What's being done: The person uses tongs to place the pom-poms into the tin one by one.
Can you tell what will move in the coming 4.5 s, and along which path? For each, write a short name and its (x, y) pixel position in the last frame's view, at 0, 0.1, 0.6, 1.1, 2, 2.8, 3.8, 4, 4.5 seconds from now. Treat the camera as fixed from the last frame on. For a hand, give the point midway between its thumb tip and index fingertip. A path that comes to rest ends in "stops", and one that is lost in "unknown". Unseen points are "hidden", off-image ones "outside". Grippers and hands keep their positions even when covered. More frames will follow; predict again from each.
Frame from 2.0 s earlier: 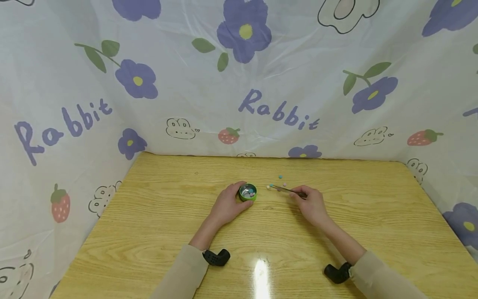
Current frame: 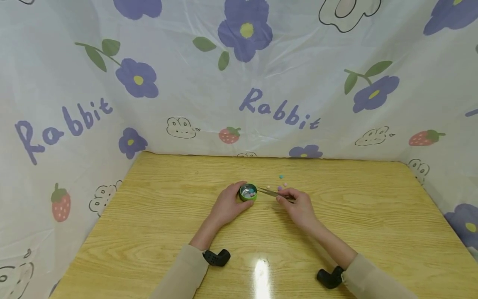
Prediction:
metal tweezers: (276, 194) (277, 194) (287, 197) (292, 195) (299, 194) (297, 194) (299, 193) (297, 193) (287, 189)
purple pom-pom: (279, 189) (279, 189) (279, 189) (279, 189) (279, 189) (279, 189) (281, 188) (279, 187) (268, 184)
right hand: (269, 196) (271, 196) (281, 197) (287, 196) (292, 195) (291, 195) (292, 195) (290, 194) (280, 191)

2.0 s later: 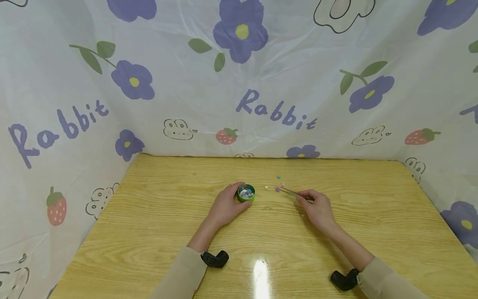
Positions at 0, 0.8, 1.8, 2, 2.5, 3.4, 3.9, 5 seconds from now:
metal tweezers: (297, 194) (295, 194) (296, 193) (294, 193) (284, 189) (274, 190) (270, 195) (271, 196)
purple pom-pom: (278, 189) (278, 189) (278, 188) (276, 187) (265, 184) (256, 185) (249, 196) (249, 196)
right hand: (290, 195) (288, 195) (289, 195) (288, 194) (278, 191) (268, 192) (263, 197) (264, 197)

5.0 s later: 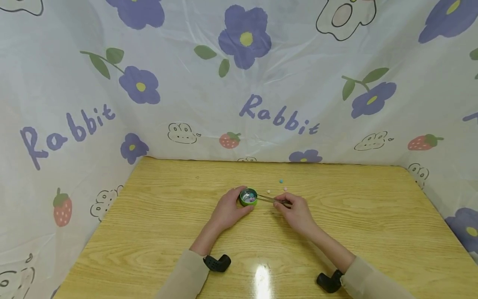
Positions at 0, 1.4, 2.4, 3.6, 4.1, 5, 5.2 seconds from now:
metal tweezers: (273, 200) (301, 193) (302, 195) (305, 194) (302, 193) (297, 192) (295, 192)
right hand: (266, 201) (294, 194) (295, 196) (298, 195) (295, 195) (289, 193) (289, 193)

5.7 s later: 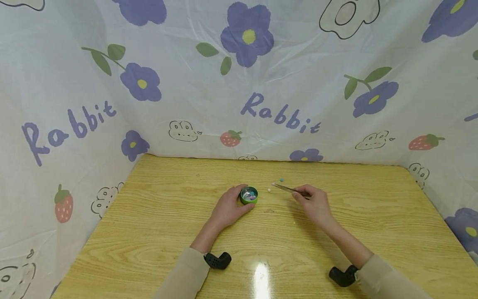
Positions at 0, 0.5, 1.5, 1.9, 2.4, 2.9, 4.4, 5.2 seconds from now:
metal tweezers: (292, 190) (281, 196) (276, 198) (281, 198) (294, 190) (298, 186) stops
pink pom-pom: (273, 184) (262, 189) hidden hidden hidden hidden hidden hidden
right hand: (285, 192) (274, 197) (267, 199) (273, 198) (285, 191) (292, 187) stops

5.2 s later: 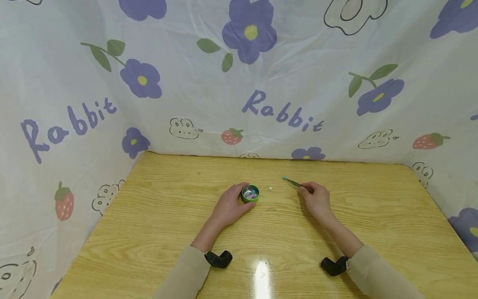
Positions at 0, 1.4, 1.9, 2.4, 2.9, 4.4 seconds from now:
metal tweezers: (299, 185) (297, 188) (298, 188) (298, 189) (299, 190) (294, 196)
teal pom-pom: (285, 178) (282, 181) (282, 181) (282, 182) (282, 183) (277, 189)
right hand: (293, 187) (292, 189) (293, 190) (293, 190) (293, 191) (288, 197)

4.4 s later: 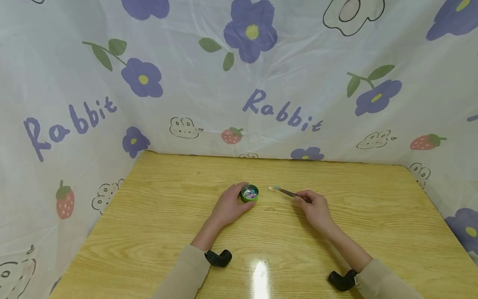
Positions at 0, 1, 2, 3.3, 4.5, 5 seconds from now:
metal tweezers: (294, 195) (282, 193) (278, 195) (289, 193) stops
teal pom-pom: (276, 188) (263, 186) hidden hidden hidden hidden
right hand: (288, 196) (276, 194) (272, 197) (282, 193) stops

